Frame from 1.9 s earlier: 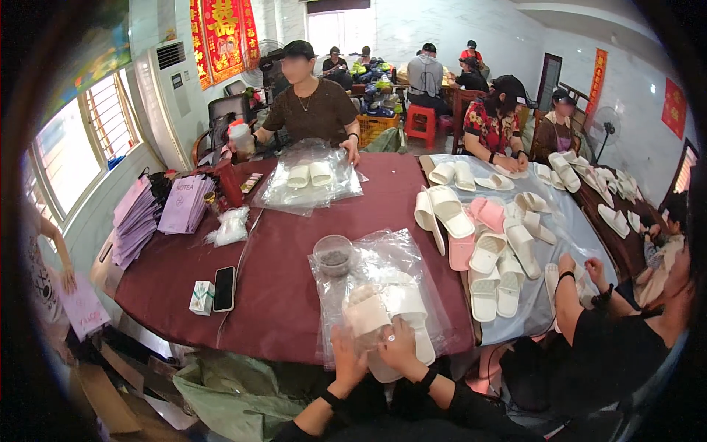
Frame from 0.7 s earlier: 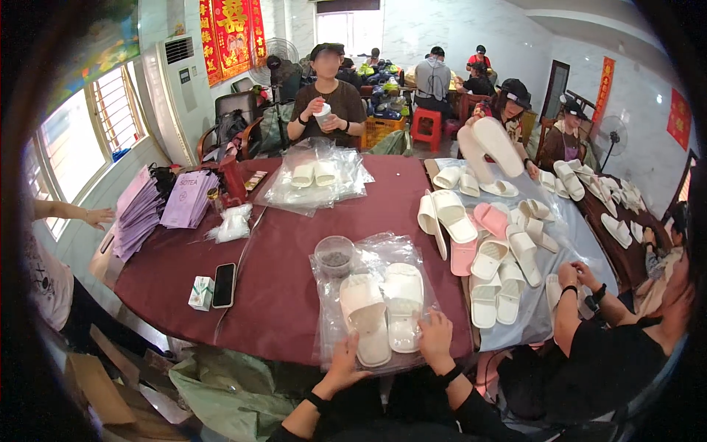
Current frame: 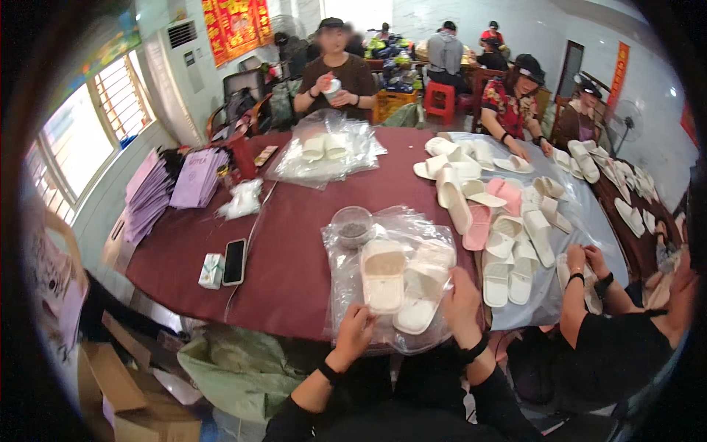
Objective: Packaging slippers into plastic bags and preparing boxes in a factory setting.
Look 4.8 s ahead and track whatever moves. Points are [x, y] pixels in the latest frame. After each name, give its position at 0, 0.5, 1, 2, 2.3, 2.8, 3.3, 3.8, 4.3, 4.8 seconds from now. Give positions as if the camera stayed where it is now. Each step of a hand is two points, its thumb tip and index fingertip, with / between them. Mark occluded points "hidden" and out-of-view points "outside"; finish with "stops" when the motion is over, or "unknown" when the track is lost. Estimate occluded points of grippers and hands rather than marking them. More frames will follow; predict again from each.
pair of white slippers in clear bag: [402, 282] [379, 299] [223, 390] [219, 400] [257, 389] [241, 377] [257, 383] hidden hidden hidden
green woven sack: [245, 370] [245, 370] [245, 370] [230, 390] [224, 376] [257, 365] [260, 371] [344, 363] stops
left hand: [374, 319]/[372, 312] [340, 291]/[332, 290] [256, 354]/[248, 356] [181, 419]/[188, 422] [176, 397]/[183, 396] [193, 397]/[197, 389] [183, 394]/[178, 384] [186, 363]/[179, 365] [365, 333]/[356, 303] [381, 331]/[371, 311]
right hand: [452, 287]/[449, 271] [450, 241]/[444, 220] [283, 384]/[271, 336] [253, 408]/[243, 402] [294, 390]/[286, 385] [277, 411]/[253, 399] [301, 403]/[285, 398] [317, 367]/[334, 361] [401, 316]/[400, 300] [421, 332]/[423, 316]

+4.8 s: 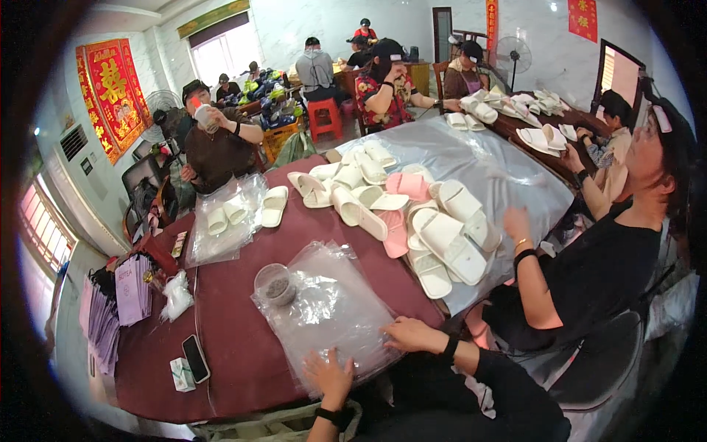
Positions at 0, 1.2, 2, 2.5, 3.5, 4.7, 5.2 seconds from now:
pair of white slippers: [456, 230] [449, 213] [367, 323] [372, 326] [367, 321] [370, 324] [383, 322]
clear round plastic tub: [275, 285] [275, 285] [275, 285] [275, 285] [275, 285] [256, 285] [255, 286]
left hand: [352, 362]/[333, 349] [354, 359]/[343, 344] [332, 374]/[327, 363] [317, 348]/[320, 341] [406, 378]/[382, 352] [269, 299]/[258, 282] [356, 381]/[354, 365]
right hand: [387, 346]/[382, 331] [442, 215]/[441, 208] [364, 329]/[366, 316] [325, 410]/[317, 401] [321, 343]/[317, 333] [372, 329]/[371, 318] [386, 326]/[380, 318]

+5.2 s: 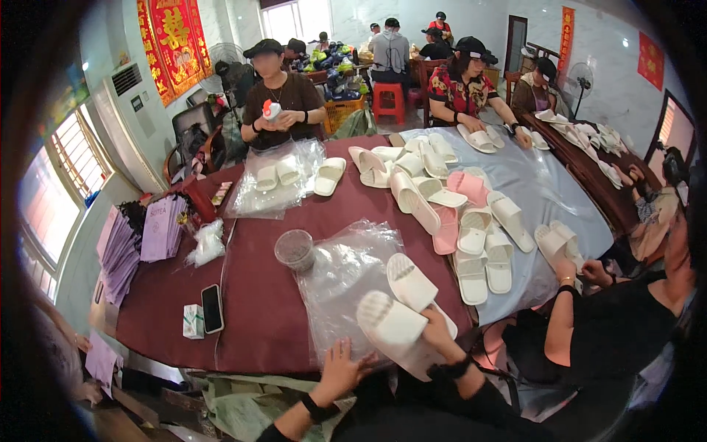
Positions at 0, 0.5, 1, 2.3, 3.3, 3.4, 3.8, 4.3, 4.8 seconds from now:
pair of white slippers: [409, 315] [417, 375] [418, 368] [417, 362] [422, 332] [423, 331] [406, 318] [394, 312] [398, 313]
clear plastic bag: [348, 293] [364, 286] [339, 276] [382, 281] [391, 293] stops
left hand: [367, 367]/[370, 351] [356, 344]/[357, 322] [362, 333]/[367, 314] [371, 337]/[381, 323] [394, 359]/[412, 341] [396, 358]/[414, 340] [372, 344]/[359, 325] [364, 342]/[353, 328] [363, 337]/[358, 326]
right hand: [412, 320]/[409, 310] [428, 370]/[416, 362] [425, 368]/[413, 352] [418, 360]/[417, 350] [426, 341]/[427, 331] [427, 339]/[428, 329] [408, 329]/[411, 323] [391, 344]/[392, 317] [397, 371]/[384, 344]

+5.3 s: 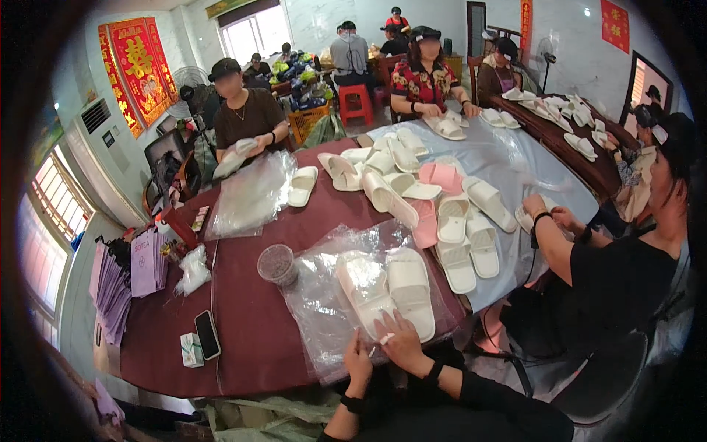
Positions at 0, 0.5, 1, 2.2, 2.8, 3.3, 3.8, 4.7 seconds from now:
pair of white slippers: [387, 295] [387, 301] [383, 296] [388, 308] [388, 314] [370, 301] [253, 396] [254, 435]
clear plastic bag: [384, 291] [381, 297] [377, 293] [388, 308] [388, 316] [378, 308] [264, 392] [258, 434]
green woven sack: [271, 420] [271, 420] [271, 420] [271, 420] [271, 420] [271, 420] [282, 439] [274, 432]
left hand: [363, 342]/[359, 330] [368, 341]/[354, 327] [371, 346]/[356, 328] [379, 342]/[375, 330] [291, 285]/[275, 265] [304, 393]/[286, 375] outside outside
right hand: [380, 342]/[378, 322] [422, 349]/[419, 321] [417, 339]/[420, 316] [395, 342]/[390, 313] [410, 343]/[405, 327] [424, 329]/[420, 306] [338, 372]/[326, 364] [300, 422]/[282, 419]

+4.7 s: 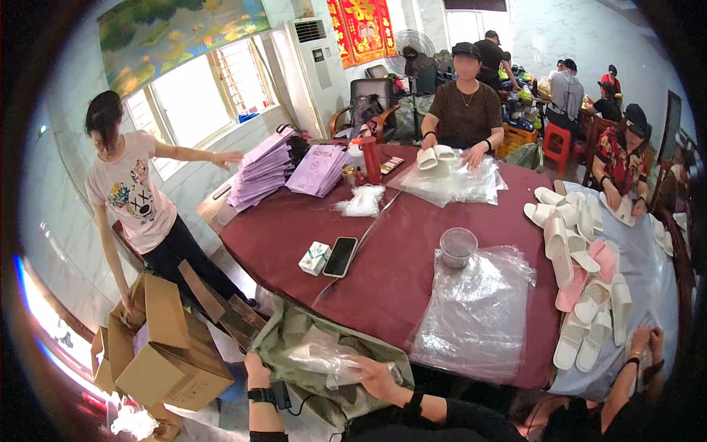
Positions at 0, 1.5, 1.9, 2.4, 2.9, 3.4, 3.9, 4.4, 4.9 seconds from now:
green woven sack: [326, 365] [321, 360] [335, 360] [381, 337] stops
left hand: [254, 345]/[262, 341] [241, 344]/[241, 349] [244, 329]/[241, 330] [427, 338]/[427, 313] [465, 359]/[469, 340] [466, 358]/[471, 339] [466, 361]/[472, 342] stops
right hand: [356, 373]/[346, 360] [384, 381]/[387, 375] [389, 411]/[411, 405] [458, 357]/[470, 338] [465, 374]/[477, 356] [551, 324]/[560, 315] [598, 307]/[603, 310] [605, 296]/[609, 300] [614, 299]/[618, 297]

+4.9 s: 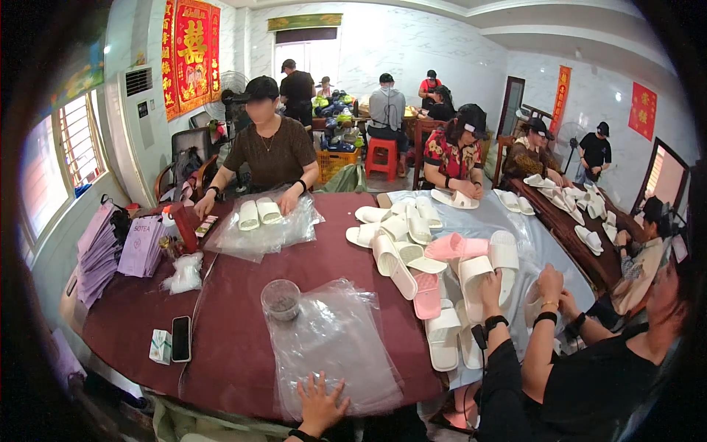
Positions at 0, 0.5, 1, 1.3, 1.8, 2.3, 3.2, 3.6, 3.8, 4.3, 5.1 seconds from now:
pair of white slippers: [489, 276] [500, 248] [385, 343] [357, 388] [368, 373] [373, 425] [369, 422] [362, 419] [362, 419] [373, 408] [345, 368]
clear plastic bag: [335, 348] [335, 348] [335, 348] [335, 348] [335, 348] [332, 345] [330, 342] [333, 347] [334, 346] [343, 350] [345, 367]
left hand: [348, 400]/[342, 382] [349, 400]/[344, 382] [349, 398]/[343, 380] [345, 396]/[337, 376] [323, 407]/[323, 393] [323, 411]/[325, 395] [316, 394]/[321, 383] [328, 398]/[333, 382] [328, 398]/[336, 383] [345, 403]/[359, 388] [361, 426]/[378, 416]
right hand: [480, 279]/[483, 275] [478, 265]/[482, 256] [394, 367]/[393, 344] [356, 397]/[360, 387] [350, 378]/[359, 370] [373, 436]/[355, 413] [372, 440]/[361, 427] [363, 429]/[362, 419] [362, 434]/[356, 424] [365, 418]/[364, 407] [331, 369]/[337, 362]

